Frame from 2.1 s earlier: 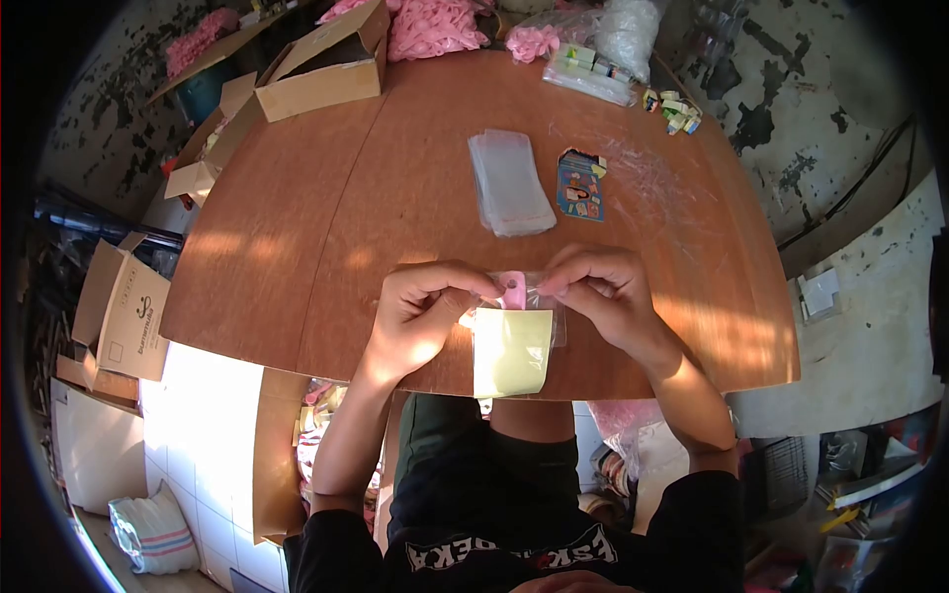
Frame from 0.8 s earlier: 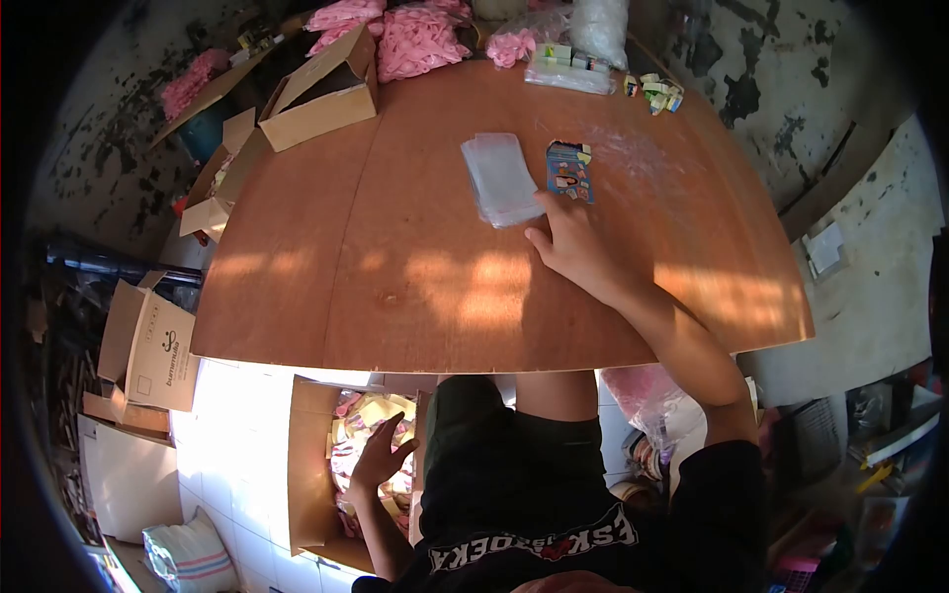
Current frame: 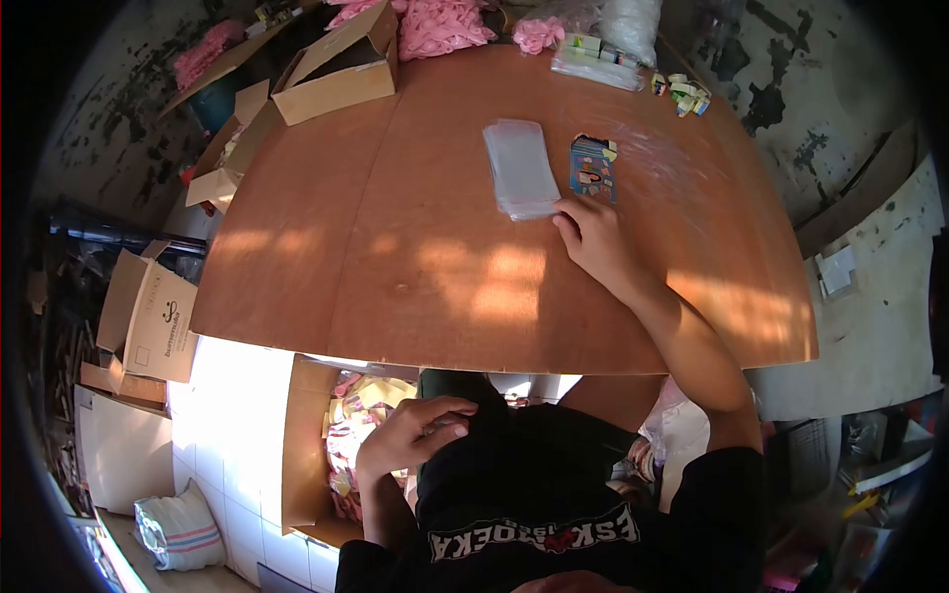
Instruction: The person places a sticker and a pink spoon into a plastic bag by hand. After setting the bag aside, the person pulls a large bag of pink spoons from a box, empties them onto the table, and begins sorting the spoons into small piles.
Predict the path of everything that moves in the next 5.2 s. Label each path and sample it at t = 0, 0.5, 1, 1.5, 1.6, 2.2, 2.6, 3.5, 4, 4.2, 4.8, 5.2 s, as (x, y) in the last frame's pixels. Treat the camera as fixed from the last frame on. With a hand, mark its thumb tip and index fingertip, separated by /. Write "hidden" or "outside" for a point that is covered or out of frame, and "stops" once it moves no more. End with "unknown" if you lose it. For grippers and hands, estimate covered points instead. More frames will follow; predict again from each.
large bag of pink spoons: (353, 3) (353, 3) (353, 3) (353, 3) (353, 3) (353, 3) (353, 3) (353, 3) outside outside outside outside
left hand: (460, 428)/(468, 400) (304, 353)/(311, 328) (307, 348)/(324, 327) (310, 345)/(336, 337) (308, 348)/(335, 350) (325, 337)/(335, 351) (316, 246)/(331, 248) (423, 137)/(402, 119) (418, 129)/(399, 118) unknown
right hand: (561, 216)/(563, 211) (560, 229)/(563, 214) (559, 222)/(560, 207) (560, 228)/(560, 213) (560, 223)/(560, 207) (561, 215)/(560, 200) (566, 210)/(565, 198) outside outside outside outside outside

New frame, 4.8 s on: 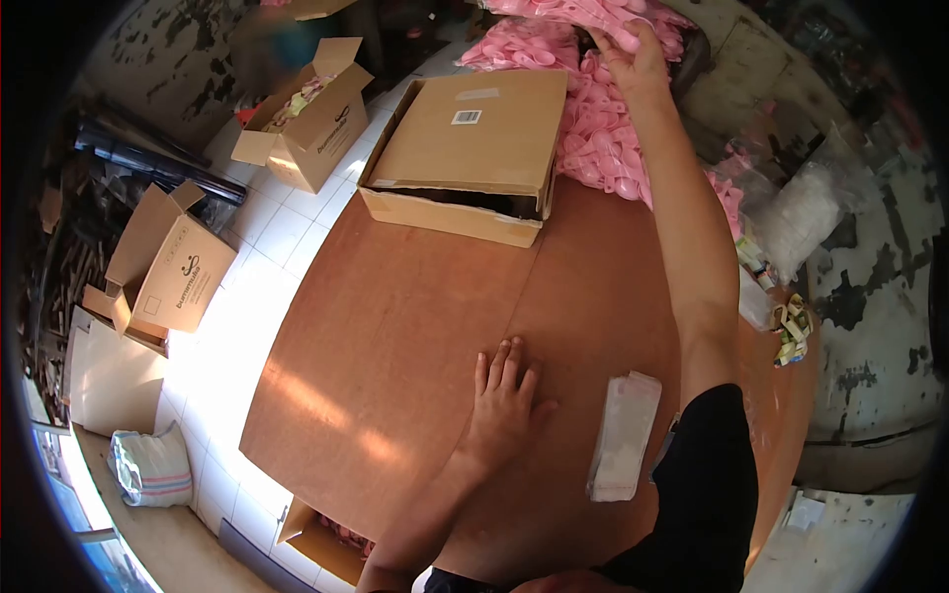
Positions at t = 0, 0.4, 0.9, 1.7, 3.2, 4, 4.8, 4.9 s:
large bag of pink spoons: (575, 10) (673, 95) (634, 526) (641, 486) (637, 568) (627, 549) (616, 506) (618, 511)
left hand: (554, 402)/(538, 359) (552, 405)/(539, 365) (523, 362)/(534, 346) (580, 538)/(564, 466) (423, 574)/(421, 573) (417, 565)/(414, 564) outside/(519, 589) (557, 564)/(569, 554)
right hand: (628, 25)/(625, 21) (758, 141)/(751, 124) (742, 534)/(753, 500) (715, 354)/(712, 320) (605, 577)/(613, 573) (630, 554)/(635, 549) (614, 506)/(618, 498) (611, 514)/(614, 505)

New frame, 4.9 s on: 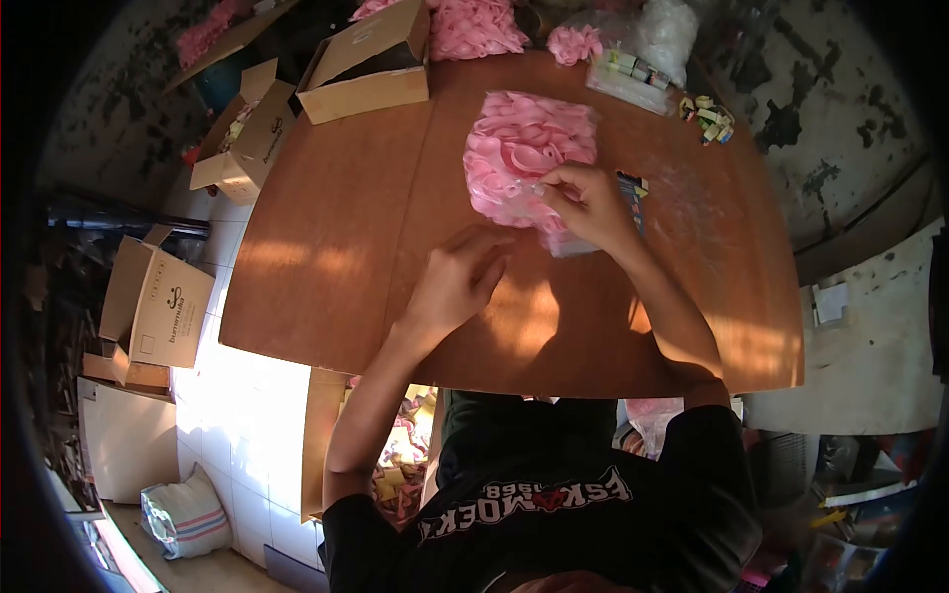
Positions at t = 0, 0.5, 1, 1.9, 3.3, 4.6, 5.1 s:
left hand: (509, 260)/(512, 235) (512, 217)/(518, 199) (505, 235)/(500, 209) (507, 238)/(504, 229) (514, 231)/(502, 206) (503, 236)/(510, 222) (478, 262)/(496, 246)
right hand: (540, 191)/(542, 188) (549, 201)/(553, 186) (530, 224)/(530, 216) (522, 232)/(521, 203) (536, 228)/(533, 201) (569, 241)/(557, 233) (597, 275)/(594, 268)

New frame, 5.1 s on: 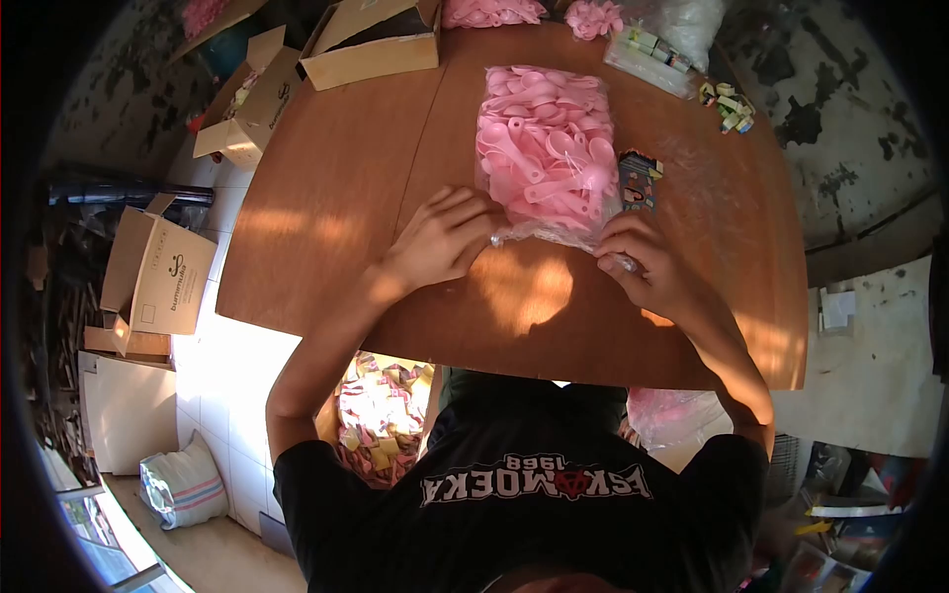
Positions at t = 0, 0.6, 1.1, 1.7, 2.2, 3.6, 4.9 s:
large bag of pink spoons: (547, 150) (551, 157) (559, 162) (560, 157) (557, 162) (549, 169) (555, 62)
left hand: (480, 238)/(500, 222) (509, 252)/(514, 234) (497, 247)/(502, 231) (495, 255)/(503, 229) (494, 244)/(492, 225) (451, 244)/(478, 212) (518, 82)/(526, 57)
right hand: (605, 260)/(602, 252) (574, 236)/(573, 233) (574, 247)/(575, 244) (552, 225)/(562, 223) (551, 238)/(553, 233) (568, 298)/(549, 274) (574, 95)/(567, 79)

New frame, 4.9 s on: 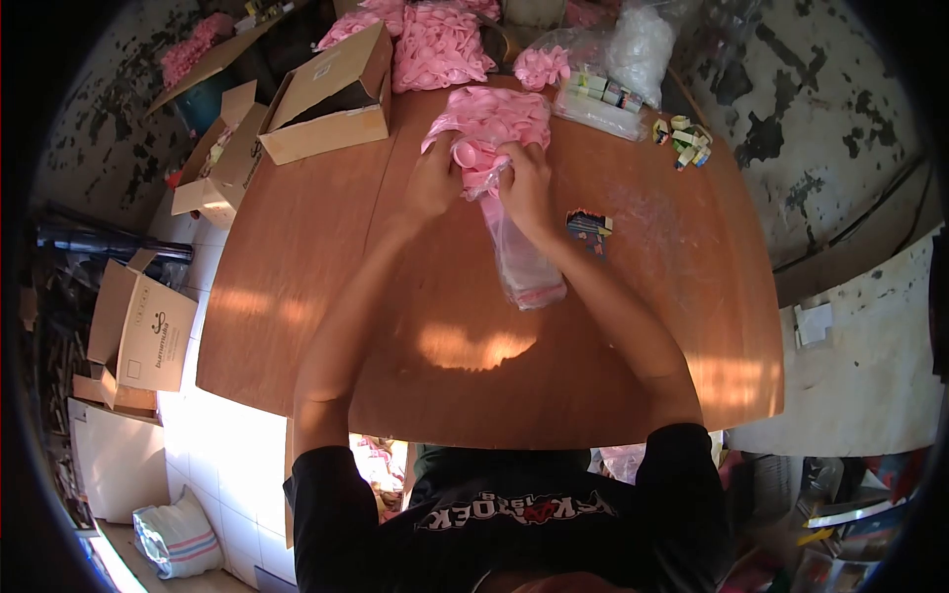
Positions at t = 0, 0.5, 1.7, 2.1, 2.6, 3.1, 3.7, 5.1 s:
large bag of pink spoons: (489, 133) (492, 145) (496, 147) (487, 165) stops
stack of clear plastic bags: (526, 258) (526, 258) (519, 285) (509, 311) (508, 327) (498, 331) (482, 327) (505, 331)
left hand: (454, 158)/(461, 131) (446, 166)/(451, 141) (451, 149)/(457, 139) (449, 239)/(431, 192) (499, 404)/(494, 374) (511, 413)/(496, 373) (468, 379)/(414, 328) (475, 355)/(461, 321)
right hand: (511, 165)/(502, 149) (516, 213)/(531, 182) (519, 278)/(539, 250) (505, 316)/(519, 271) (511, 339)/(521, 290) (498, 349)/(494, 305) (524, 340)/(489, 320) (560, 329)/(556, 314)

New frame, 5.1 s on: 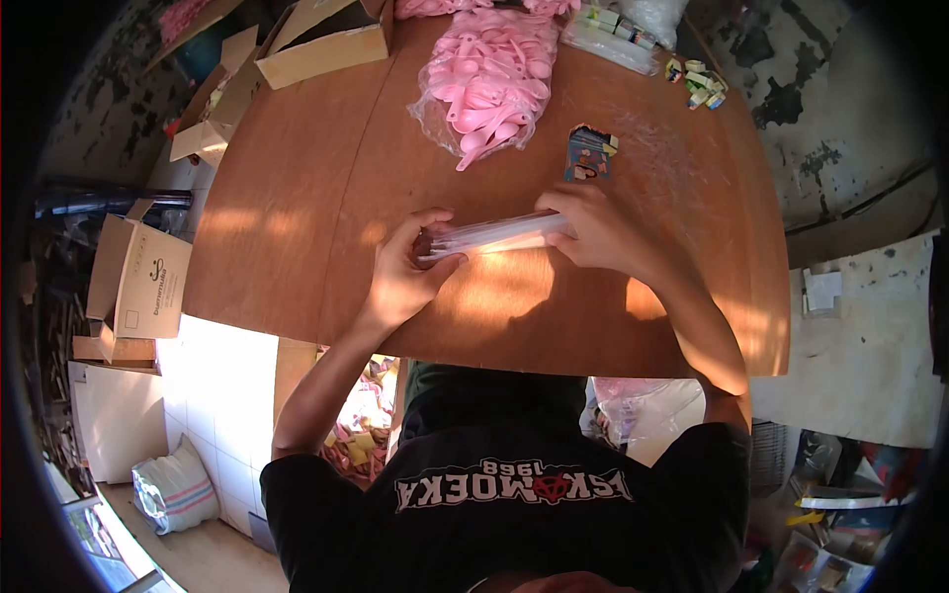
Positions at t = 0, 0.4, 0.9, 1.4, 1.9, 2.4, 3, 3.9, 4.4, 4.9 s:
stack of clear plastic bags: (497, 234) (519, 238) (520, 234) (518, 235) (533, 221) (559, 203) (536, 196) (496, 208) stops
left hand: (462, 255)/(449, 217) (470, 259)/(456, 226) (478, 257)/(460, 204) (479, 256)/(450, 195) (482, 206)/(472, 135) (563, 157)/(604, 148) (550, 160)/(582, 132) (411, 174)/(416, 157) (408, 158)/(393, 118) (396, 151)/(391, 130)
right hand: (557, 233)/(553, 216) (580, 245)/(583, 201) (568, 237)/(578, 188) (573, 231)/(573, 198) (595, 244)/(591, 231) (560, 253)/(553, 240) (576, 268)/(569, 250) (466, 119)/(455, 108) (397, 141)/(400, 140) (493, 139)/(485, 122)

